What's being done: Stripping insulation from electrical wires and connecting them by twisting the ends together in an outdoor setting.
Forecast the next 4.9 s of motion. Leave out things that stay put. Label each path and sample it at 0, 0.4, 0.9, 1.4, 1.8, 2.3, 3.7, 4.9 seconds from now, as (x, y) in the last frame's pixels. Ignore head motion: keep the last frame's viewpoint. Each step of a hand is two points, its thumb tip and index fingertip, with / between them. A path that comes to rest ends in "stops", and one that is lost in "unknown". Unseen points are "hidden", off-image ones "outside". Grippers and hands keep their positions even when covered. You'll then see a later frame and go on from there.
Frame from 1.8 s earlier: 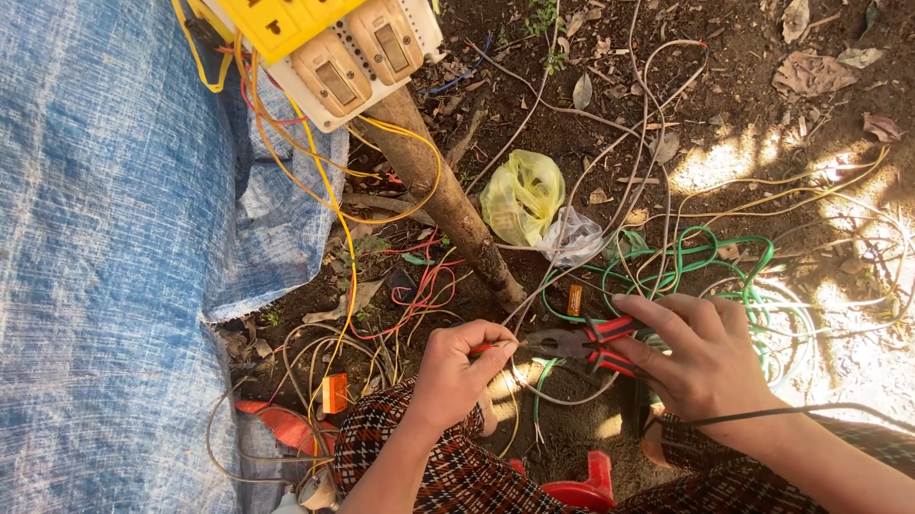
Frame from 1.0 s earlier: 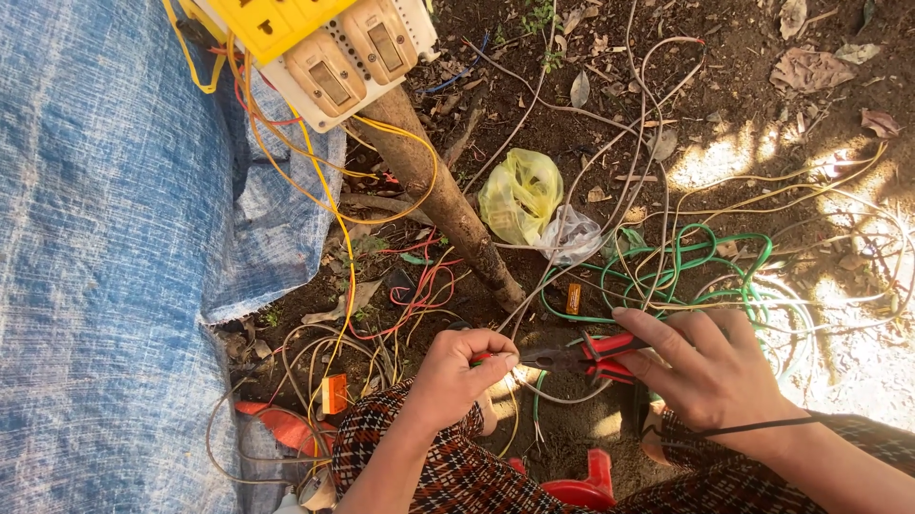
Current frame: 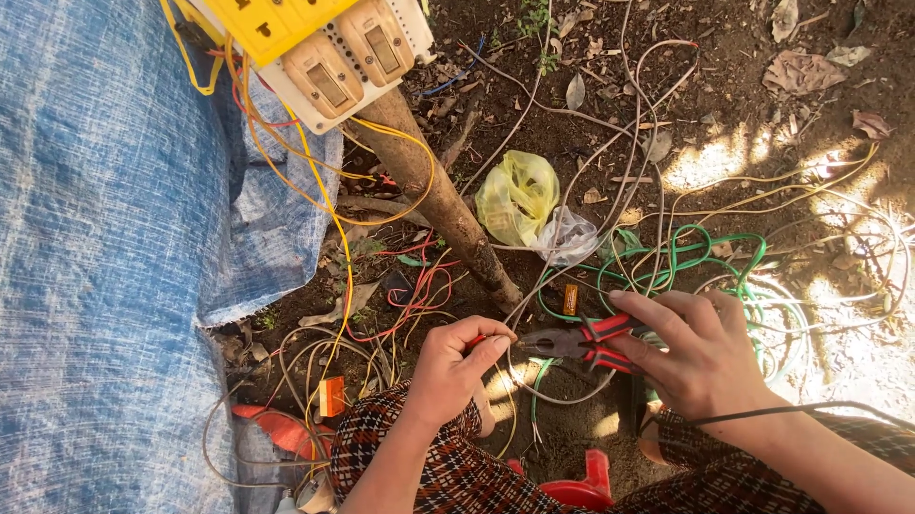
red-handled pliers: (589, 343) (590, 339) (589, 344) (591, 353) (595, 329) (584, 343) (592, 363) (583, 354)
left hand: (502, 344)/(513, 339) (501, 346)/(508, 346) (508, 356)/(516, 358) (512, 359)/(514, 358) (496, 339)/(507, 338) (501, 346)/(505, 355) (505, 362)/(516, 358) (503, 362)/(507, 372)
right hand: (630, 352)/(614, 334) (637, 348)/(622, 333) (636, 352)/(621, 335) (630, 373)/(611, 352) (633, 355)/(612, 326) (630, 358)/(604, 333) (634, 400)/(604, 377) (625, 366)/(603, 341)

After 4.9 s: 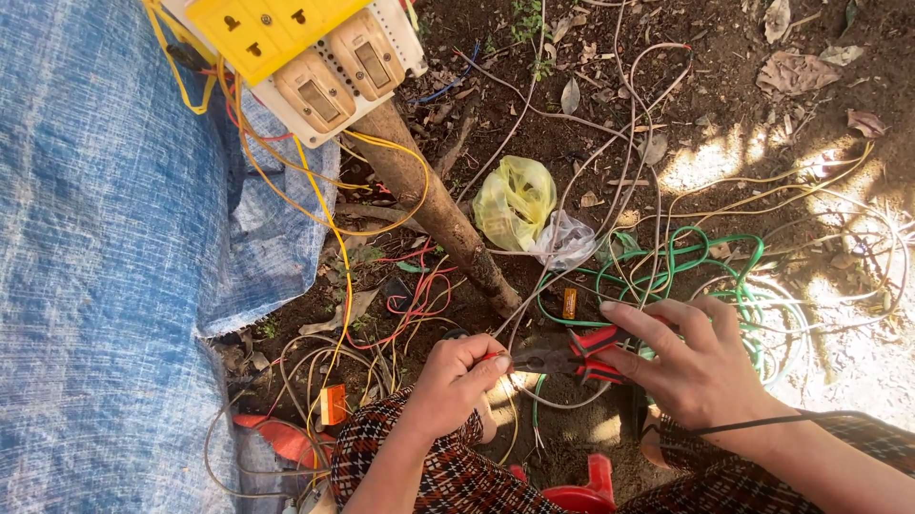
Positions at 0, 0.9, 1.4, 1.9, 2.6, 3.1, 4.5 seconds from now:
red-handled pliers: (580, 357) (606, 293) (572, 296) (583, 277) (568, 274) (580, 259) (616, 320)
left hand: (502, 365)/(506, 376) (510, 348)/(520, 349) (539, 344)/(546, 351) (532, 326)/(539, 323) (542, 333)/(542, 325) (544, 333)/(548, 326) (522, 338)/(535, 336)
right hand: (622, 369)/(600, 344) (605, 372)/(618, 364) (556, 353)/(552, 342) (565, 330)/(565, 321) (557, 325)/(561, 317) (565, 317)/(562, 318) (640, 325)/(634, 307)

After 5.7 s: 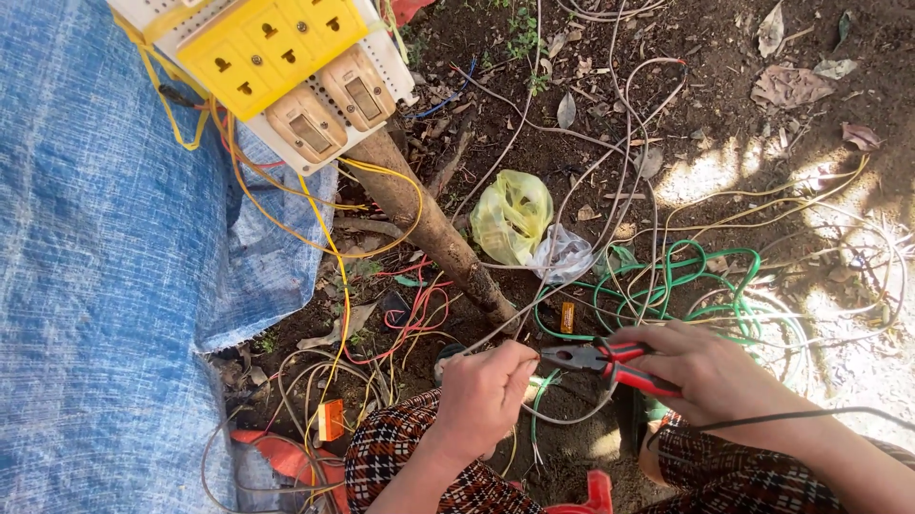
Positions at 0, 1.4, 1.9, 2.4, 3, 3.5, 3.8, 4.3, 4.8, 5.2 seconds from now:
red-handled pliers: (606, 358) (608, 363) (596, 354) (597, 362) (604, 351) (594, 349) (591, 354) (588, 359) (591, 363) (596, 339)
left hand: (528, 363)/(530, 364) (529, 361)/(535, 353) (518, 362)/(528, 364) (520, 371)/(527, 378) (520, 357)/(527, 358) (513, 361)/(520, 362) (513, 362)/(519, 364) (512, 369)/(519, 372) (517, 367)/(522, 361) (509, 361)/(516, 359)
right hand: (638, 384)/(623, 374) (648, 403)/(618, 375) (646, 366)/(628, 342) (649, 373)/(628, 352) (637, 378)/(617, 358) (642, 361)/(622, 338) (634, 364)/(617, 341) (631, 369)/(609, 345) (633, 385)/(608, 374) (636, 351)/(605, 334)

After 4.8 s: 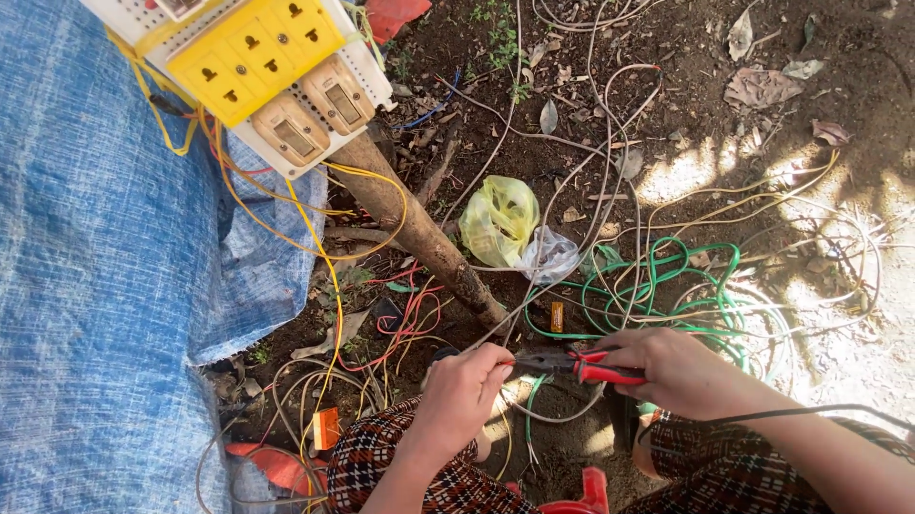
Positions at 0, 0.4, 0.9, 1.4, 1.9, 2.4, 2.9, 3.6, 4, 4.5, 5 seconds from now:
red-handled pliers: (579, 366) (583, 341) (573, 355) (574, 357) (574, 356) (595, 383) (575, 358) (575, 364) (576, 367) (581, 344) (568, 361)
left hand: (504, 371)/(509, 365) (497, 366)/(503, 363) (496, 373)/(505, 374) (498, 373)/(507, 375) (504, 377)/(508, 385) (514, 388)/(516, 389) (497, 377)/(504, 380) (501, 384)/(507, 387) (504, 382)/(508, 388) (494, 370)/(501, 368) (494, 377)/(503, 381)
right hand: (620, 386)/(596, 375) (622, 351)/(591, 337) (621, 357)/(593, 342) (619, 356)/(591, 340) (630, 356)/(593, 339) (629, 403)/(611, 392) (622, 365)/(602, 344) (619, 369)/(601, 351) (628, 368)/(608, 352) (611, 369)/(588, 349) (609, 368)/(592, 346)

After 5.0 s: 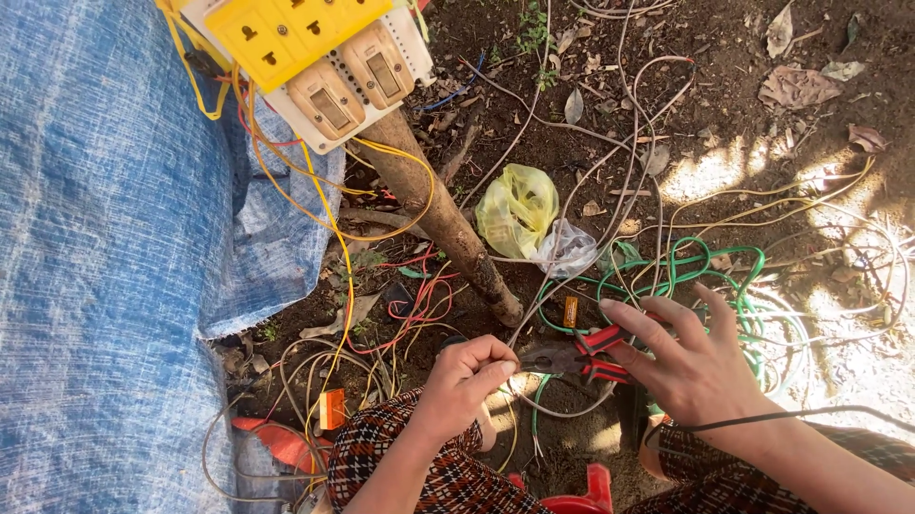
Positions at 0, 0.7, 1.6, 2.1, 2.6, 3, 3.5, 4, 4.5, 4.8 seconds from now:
red-handled pliers: (583, 357) (591, 368) (634, 288) (645, 292) stops
grey cable with red and green cores: (568, 414) (573, 418) (561, 396) (559, 418) (564, 429) (567, 422) stops
left hand: (508, 371)/(516, 375) (518, 374)/(520, 380) (489, 348)/(495, 336) (517, 361)/(521, 360) (543, 355)/(540, 357) (537, 368)/(538, 371) (539, 372)/(534, 388) (534, 361)/(533, 375) (532, 355)/(538, 362) (540, 354)/(548, 360)
right hand: (625, 367)/(610, 343) (636, 384)/(609, 371) (621, 272)/(630, 243) (532, 357)/(533, 334) (565, 347)/(565, 358) (565, 357)/(551, 340) (571, 357)/(569, 374) (560, 373)/(578, 373) (585, 324)/(569, 341) (573, 346)/(572, 352)

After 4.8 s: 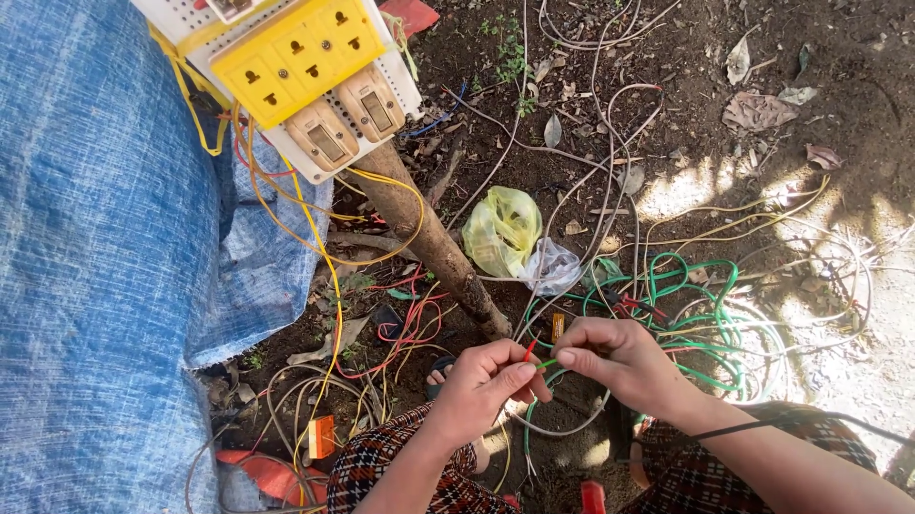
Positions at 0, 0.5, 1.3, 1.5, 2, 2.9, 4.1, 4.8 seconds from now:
left hand: (531, 368)/(539, 374) (530, 372)/(543, 366) (541, 371)/(553, 363) (544, 369)/(554, 362) (543, 356)/(549, 347) (543, 363)/(559, 360) (538, 347)/(546, 351) (555, 364)/(560, 366)
right hand: (563, 359)/(562, 365) (580, 336)/(564, 317) (567, 351)/(562, 351) (561, 369)/(562, 359) (569, 351)/(564, 328) (560, 359)/(554, 353) (576, 331)/(556, 324) (571, 339)/(568, 341)

